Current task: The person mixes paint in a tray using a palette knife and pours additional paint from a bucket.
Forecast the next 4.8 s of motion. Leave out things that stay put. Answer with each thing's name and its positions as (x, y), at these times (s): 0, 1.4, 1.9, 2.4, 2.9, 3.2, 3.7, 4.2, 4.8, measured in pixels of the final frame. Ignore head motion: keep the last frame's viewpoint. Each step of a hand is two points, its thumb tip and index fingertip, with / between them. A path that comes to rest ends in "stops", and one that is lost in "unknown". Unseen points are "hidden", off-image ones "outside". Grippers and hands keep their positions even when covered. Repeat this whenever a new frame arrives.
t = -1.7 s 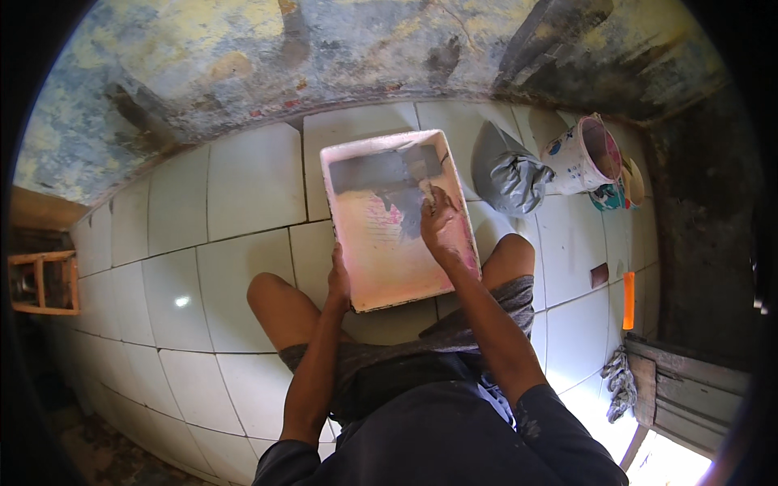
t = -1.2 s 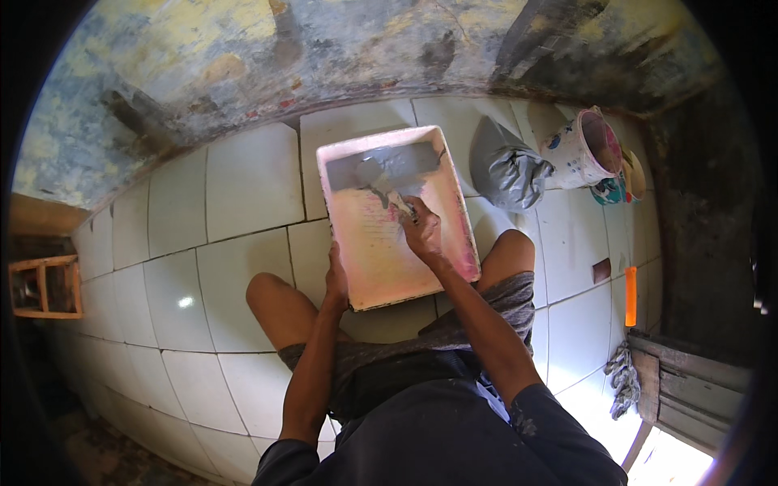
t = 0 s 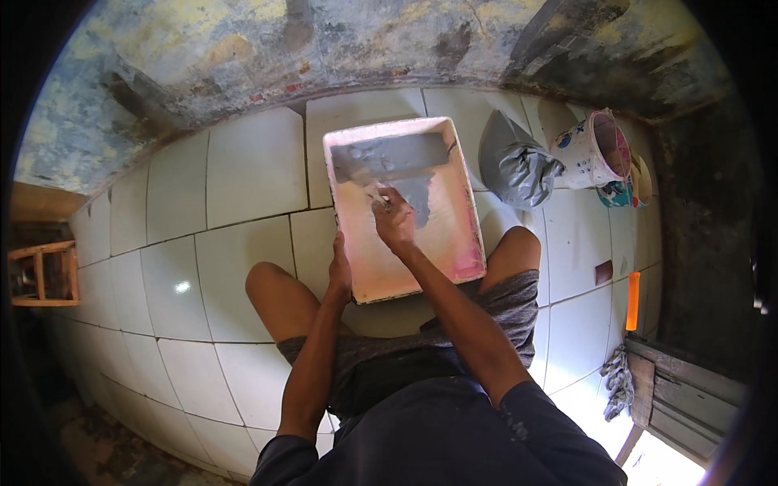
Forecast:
paint-stained putty knife: (371, 190) (426, 185) (441, 234) (435, 227) (440, 203) (451, 238) (442, 185) (414, 187) (419, 186)
right hand: (379, 202)/(384, 190) (431, 201)/(436, 193) (453, 256)/(456, 244) (450, 243)/(451, 235) (452, 216)/(452, 210) (468, 262)/(469, 254) (449, 198)/(451, 191) (424, 197)/(428, 189) (430, 198)/(433, 191)

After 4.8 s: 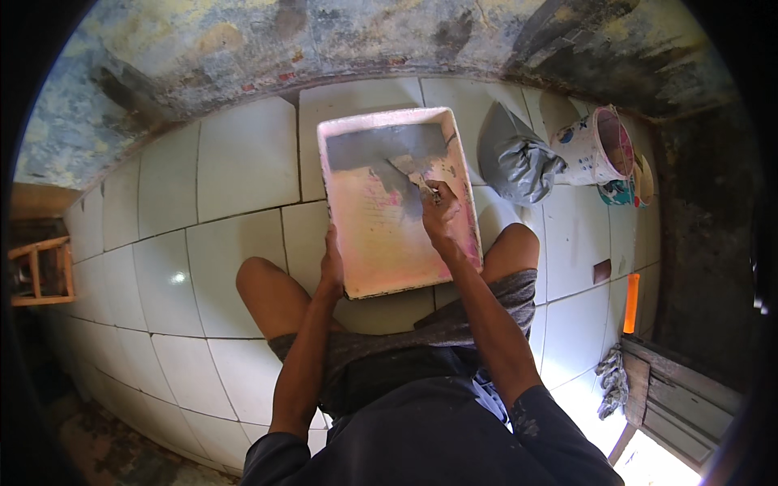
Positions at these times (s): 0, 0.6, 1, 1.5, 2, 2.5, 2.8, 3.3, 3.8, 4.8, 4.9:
paint-stained putty knife: (415, 179) (373, 173) (375, 170) (364, 172) (362, 181) (435, 178) (378, 181) (360, 149) (366, 133) (397, 177) (382, 177)
right hand: (427, 191)/(430, 185) (386, 189)/(388, 180) (383, 188)/(386, 180) (369, 188)/(374, 184) (370, 194)/(375, 189) (433, 187)/(438, 181) (386, 197)/(391, 188) (369, 148)/(376, 142) (383, 116)/(397, 119) (407, 191)/(411, 190) (392, 193)/(397, 191)

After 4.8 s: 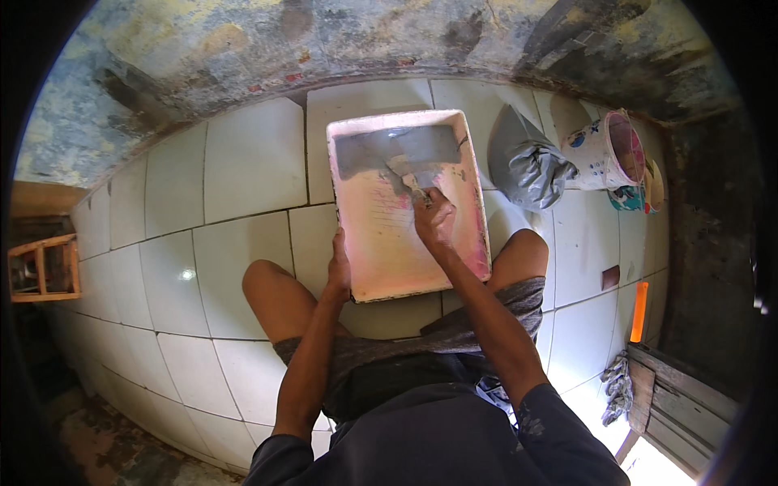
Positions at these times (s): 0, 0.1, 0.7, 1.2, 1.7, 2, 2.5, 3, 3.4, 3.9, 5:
paint-stained putty knife: (408, 180) (394, 180) (393, 171) (407, 169) (438, 174) (428, 175) (440, 179) (425, 171) (437, 167) (393, 177) (454, 167)
right hand: (418, 194)/(422, 193) (403, 196)/(408, 194) (401, 189)/(405, 191) (417, 189)/(420, 188) (441, 193)/(443, 192) (440, 195)/(442, 189) (442, 196)/(444, 191) (435, 190)/(437, 187) (442, 185)/(443, 182) (407, 190)/(409, 187) (461, 187)/(465, 182)

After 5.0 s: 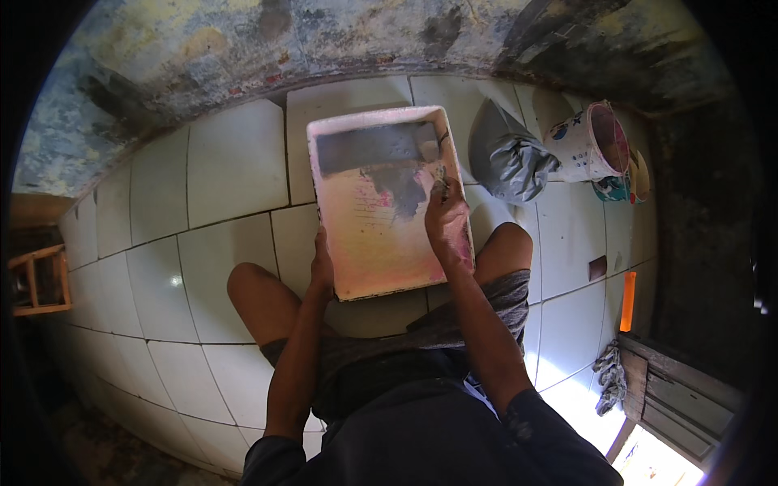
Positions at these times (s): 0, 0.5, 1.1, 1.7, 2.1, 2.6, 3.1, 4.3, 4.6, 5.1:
paint-stained putty knife: (434, 164) (446, 164) (450, 166) (412, 178) (368, 175) (374, 170) (375, 175) (410, 180) (421, 186) (427, 173)
right hand: (441, 184)/(445, 179) (451, 193)/(458, 179) (454, 198)/(460, 188) (422, 192)/(424, 189) (379, 188)/(380, 189) (386, 185)/(388, 183) (393, 188)/(394, 185) (423, 200)/(425, 182) (432, 202)/(437, 190) (433, 197)/(441, 181)

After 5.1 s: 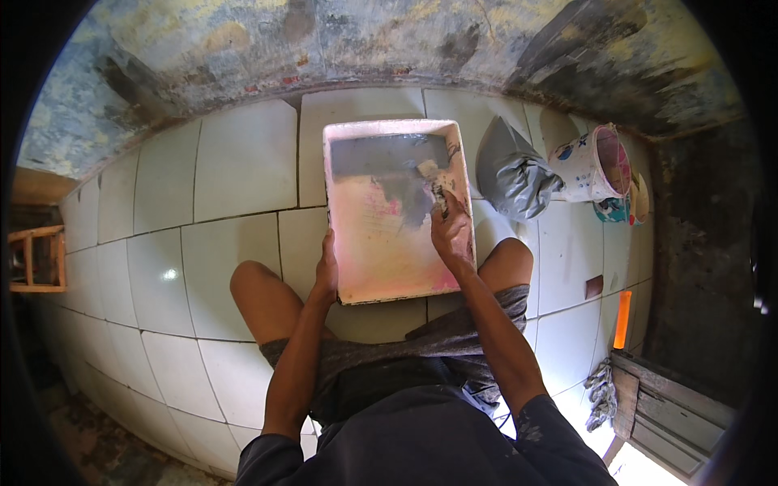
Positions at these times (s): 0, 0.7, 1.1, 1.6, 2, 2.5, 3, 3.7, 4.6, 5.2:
paint-stained putty knife: (434, 185) (424, 180) (432, 190) (391, 180) (371, 184) (362, 187) (373, 190) (404, 199) (432, 225) (414, 231)
right hand: (438, 209)/(446, 194) (420, 204)/(428, 188) (432, 211)/(439, 195) (391, 203)/(399, 189) (383, 203)/(388, 187) (370, 208)/(376, 191) (386, 214)/(389, 196) (416, 223)/(423, 206) (442, 252)/(447, 239) (429, 257)/(432, 244)

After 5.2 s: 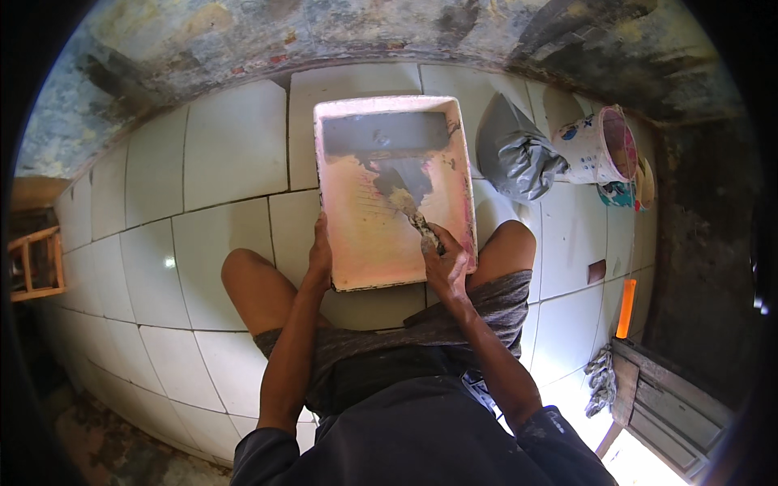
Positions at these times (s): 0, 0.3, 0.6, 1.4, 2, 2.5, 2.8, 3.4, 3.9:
paint-stained putty knife: (411, 213) (387, 173) (437, 164) (451, 152) (454, 159) (390, 169) (380, 165) (368, 161) (379, 170)
right hand: (427, 241)/(430, 226) (402, 188)/(405, 180) (438, 187)/(444, 173) (454, 184)/(460, 164) (456, 186)/(463, 168) (403, 194)/(403, 181) (397, 183)/(400, 168) (374, 184)/(376, 170) (387, 190)/(391, 175)

